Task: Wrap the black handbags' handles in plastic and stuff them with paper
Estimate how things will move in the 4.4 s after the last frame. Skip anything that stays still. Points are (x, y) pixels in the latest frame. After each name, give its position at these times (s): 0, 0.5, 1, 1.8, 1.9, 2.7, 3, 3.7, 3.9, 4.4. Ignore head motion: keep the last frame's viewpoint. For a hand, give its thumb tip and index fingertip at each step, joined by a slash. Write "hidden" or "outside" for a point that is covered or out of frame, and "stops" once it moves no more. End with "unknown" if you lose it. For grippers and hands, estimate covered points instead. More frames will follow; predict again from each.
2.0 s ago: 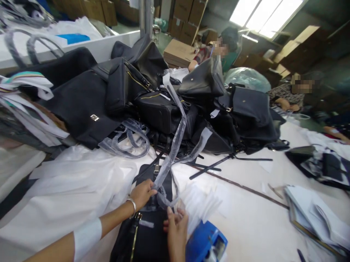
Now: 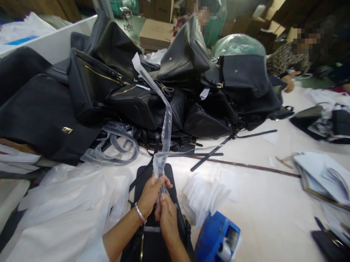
clear plastic strap sleeve: (161, 156) (160, 160) (153, 164) (153, 162) (153, 163) (179, 165) (179, 169) stops
left hand: (172, 176)/(173, 181) (169, 188)/(175, 190) (160, 174)/(168, 174) (167, 181)/(171, 186) (166, 176)/(172, 181) (161, 171)/(163, 170) (162, 183)/(161, 181) (152, 166)/(157, 171) (155, 169)/(159, 173) (158, 182)/(162, 184)
right hand: (170, 195)/(163, 201) (168, 197)/(162, 198) (170, 195)/(165, 197) (169, 193)/(163, 194) (168, 191)/(163, 194) (179, 190)/(179, 193) (166, 190)/(168, 188) (151, 191)/(146, 197) (153, 192)/(148, 195) (157, 192)/(152, 188)

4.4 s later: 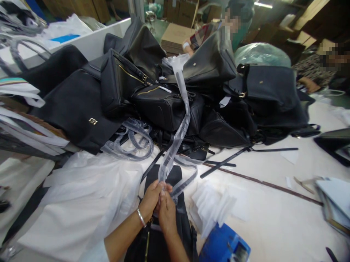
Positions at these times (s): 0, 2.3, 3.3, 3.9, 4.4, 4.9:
small white paper sheet: (290, 156) (290, 156) (290, 156) (299, 154) (290, 152) (289, 182)
stack of small white paper sheets: (212, 205) (212, 205) (219, 197) hidden hidden (210, 197)
left hand: (172, 182)/(175, 186) (209, 236)/(219, 225) unknown
right hand: (170, 192)/(164, 188) (254, 215)/(262, 211) (262, 217)/(263, 207) (312, 165)/(309, 160) (300, 159)/(295, 158) (330, 199)/(320, 199)

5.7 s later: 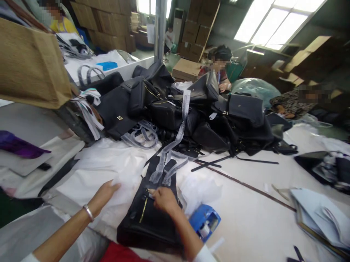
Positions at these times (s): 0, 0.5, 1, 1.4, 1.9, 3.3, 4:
black handbag with gold zipper: (149, 215) (156, 208) (141, 217) (142, 215) (141, 209) (143, 200) (143, 200)
small white paper sheet: (124, 182) (134, 188) (138, 201) (137, 200) (138, 198) (147, 198) (146, 197)
left hand: (133, 183)/(135, 181) (138, 183)/(143, 180) (141, 195)/(153, 186) (146, 186)/(153, 187) (147, 182)/(155, 180) (149, 181)/(154, 177) (153, 184)/(159, 180)
right hand: (159, 190)/(162, 197) (144, 194)/(143, 189) (150, 192)/(152, 187) (150, 189)/(154, 184) (153, 177)/(152, 178) (165, 181)/(157, 178) (153, 180)/(152, 179)

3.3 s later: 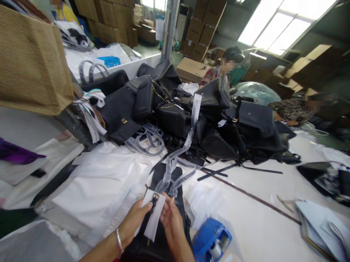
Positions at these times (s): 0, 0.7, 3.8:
small white paper sheet: (154, 213) (153, 212) (173, 212)
left hand: (160, 202)/(164, 195) (164, 204)/(168, 197) (180, 217)/(175, 224)
right hand: (176, 199)/(166, 193) (164, 199)/(161, 196) (219, 233)/(213, 229)

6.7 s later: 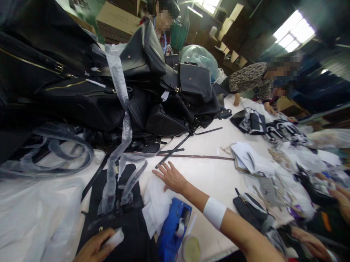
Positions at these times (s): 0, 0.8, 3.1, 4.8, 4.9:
small white paper sheet: (115, 238) (115, 251) hidden (112, 261) (112, 260)
stack of small white paper sheets: (157, 202) (157, 195) (160, 196) (156, 193) (156, 195)
left hand: (121, 241)/(126, 236) (126, 251)/(128, 252) unknown
right hand: (169, 189)/(161, 171) (160, 215)/(163, 190) (160, 227)/(153, 219) (166, 201)/(168, 201) (163, 200)/(166, 199)

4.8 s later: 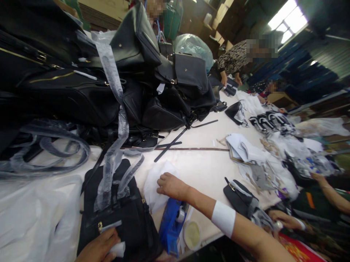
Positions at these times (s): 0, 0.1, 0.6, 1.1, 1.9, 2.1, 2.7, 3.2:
small white paper sheet: (118, 250) (118, 249) (123, 245) (137, 232) (140, 223) (143, 222) stops
stack of small white paper sheets: (156, 186) (157, 187) (157, 187) (163, 180) stops
blue tape dispenser: (173, 223) (173, 223) (173, 223) (173, 223) (173, 223) (173, 223) (180, 211) (176, 213)
left hand: (118, 254)/(128, 240) (119, 251)/(129, 238) (125, 252)/(134, 233) (141, 235)/(148, 230) (144, 226)/(151, 219) (146, 226)/(154, 216) (149, 222)/(156, 220) (144, 223)/(157, 211)
right hand: (167, 192)/(168, 191) (164, 191)/(167, 190) (166, 189)/(166, 189) (161, 193)/(161, 193) (154, 207)/(159, 201) (150, 212)/(156, 206) (173, 199)/(174, 191) (185, 193)/(190, 187)

